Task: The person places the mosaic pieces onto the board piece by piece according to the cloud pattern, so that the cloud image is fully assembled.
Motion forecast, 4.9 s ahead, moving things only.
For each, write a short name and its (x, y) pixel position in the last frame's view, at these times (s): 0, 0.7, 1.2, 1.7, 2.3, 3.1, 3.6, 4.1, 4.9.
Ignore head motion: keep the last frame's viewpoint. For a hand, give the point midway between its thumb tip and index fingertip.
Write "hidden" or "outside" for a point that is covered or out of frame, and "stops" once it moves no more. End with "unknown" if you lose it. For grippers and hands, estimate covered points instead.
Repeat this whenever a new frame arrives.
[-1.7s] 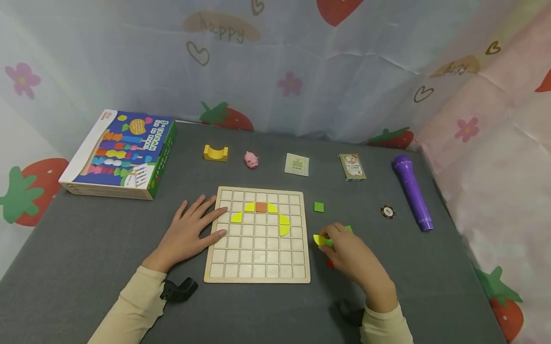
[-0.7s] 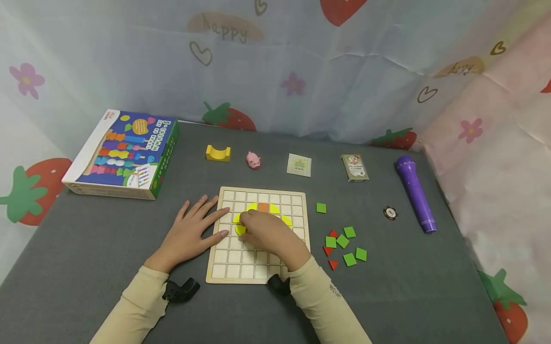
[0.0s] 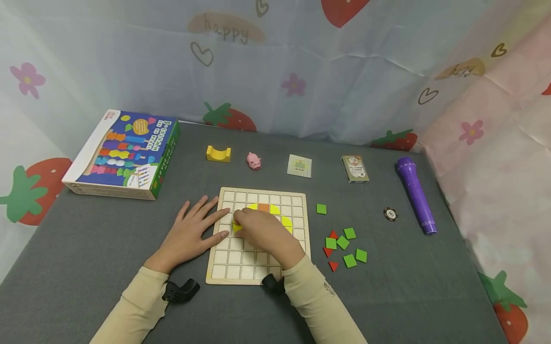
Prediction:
green square tile: (350, 233) (350, 233) (349, 233) (349, 233) (348, 230) (319, 215) (277, 220) stops
right hand: (237, 227) (239, 228) (302, 220) (345, 230) (340, 227) (314, 213) (278, 219) (274, 220) (302, 207)

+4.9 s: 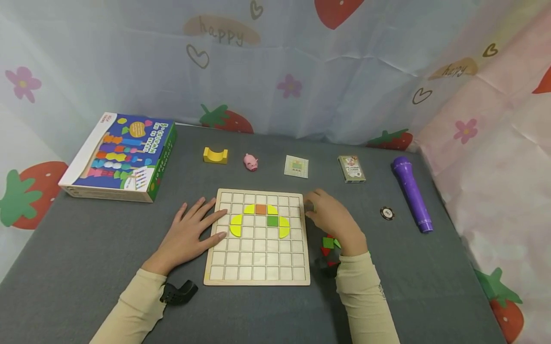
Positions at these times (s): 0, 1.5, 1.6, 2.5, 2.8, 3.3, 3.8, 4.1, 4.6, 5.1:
green square tile: hidden (272, 218) (267, 220) (259, 222) stops
green square tile: (337, 244) (337, 244) (337, 244) (337, 244) (337, 244) (337, 244) (340, 241) (340, 241) (329, 228) (278, 222)
right hand: (299, 207) (272, 216) (267, 219) (260, 220) (260, 219) (311, 218) (333, 237) (333, 238) (323, 226) (279, 219)

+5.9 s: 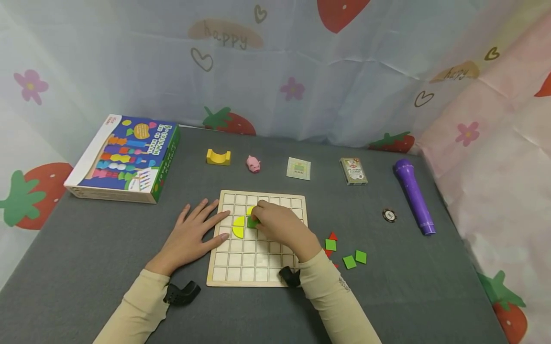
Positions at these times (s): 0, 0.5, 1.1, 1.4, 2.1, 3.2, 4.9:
green square tile: (361, 257) (361, 257) (361, 257) (361, 257) (360, 256) (357, 244) (275, 234)
right hand: (255, 220) (253, 220) (254, 220) (281, 214) (357, 247) (351, 241) (274, 234)

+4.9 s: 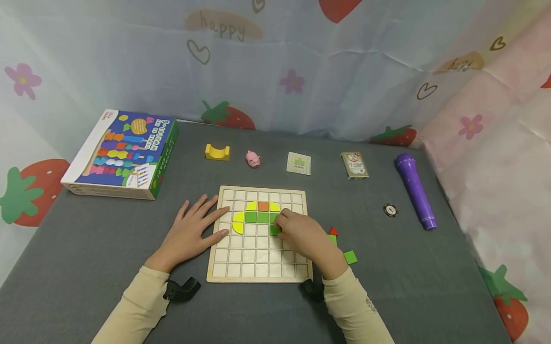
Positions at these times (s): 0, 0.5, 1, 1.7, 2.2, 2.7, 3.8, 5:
green square tile: (333, 239) (333, 239) (333, 239) (330, 238) (327, 235) (324, 235) (310, 226) (263, 229)
right hand: (274, 230) (276, 229) (315, 221) (325, 233) (318, 232) (316, 231) (307, 227) (263, 227)

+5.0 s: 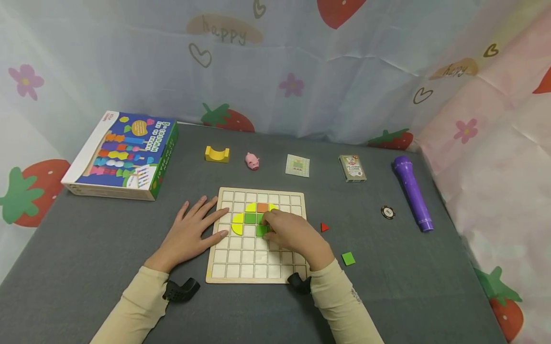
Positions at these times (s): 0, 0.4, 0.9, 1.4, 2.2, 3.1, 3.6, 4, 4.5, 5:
green square tile: (349, 258) (349, 258) (349, 258) (347, 256) (345, 253) (313, 235) (270, 231) (255, 232) (248, 232) (248, 231)
right hand: (262, 228) (262, 228) (265, 227) (313, 234) (337, 250) (307, 234) (271, 230) (257, 231) (250, 231) (249, 231)

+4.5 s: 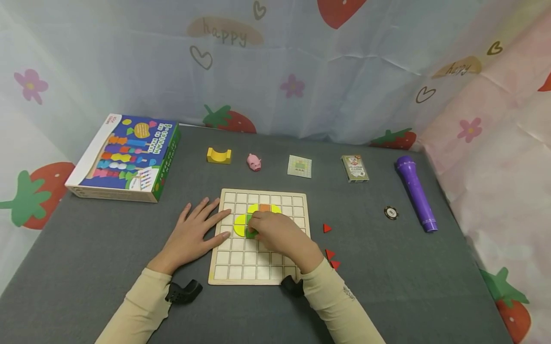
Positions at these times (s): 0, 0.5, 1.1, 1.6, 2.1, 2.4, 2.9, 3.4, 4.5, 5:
red triangle tile: (326, 228) (326, 228) (327, 228) (327, 228) (325, 229) (326, 228) (303, 236) (278, 244) stops
right hand: (253, 232) (252, 232) (302, 218) (321, 226) (317, 227) (318, 227) (300, 226) (275, 238) (272, 240) (297, 230)

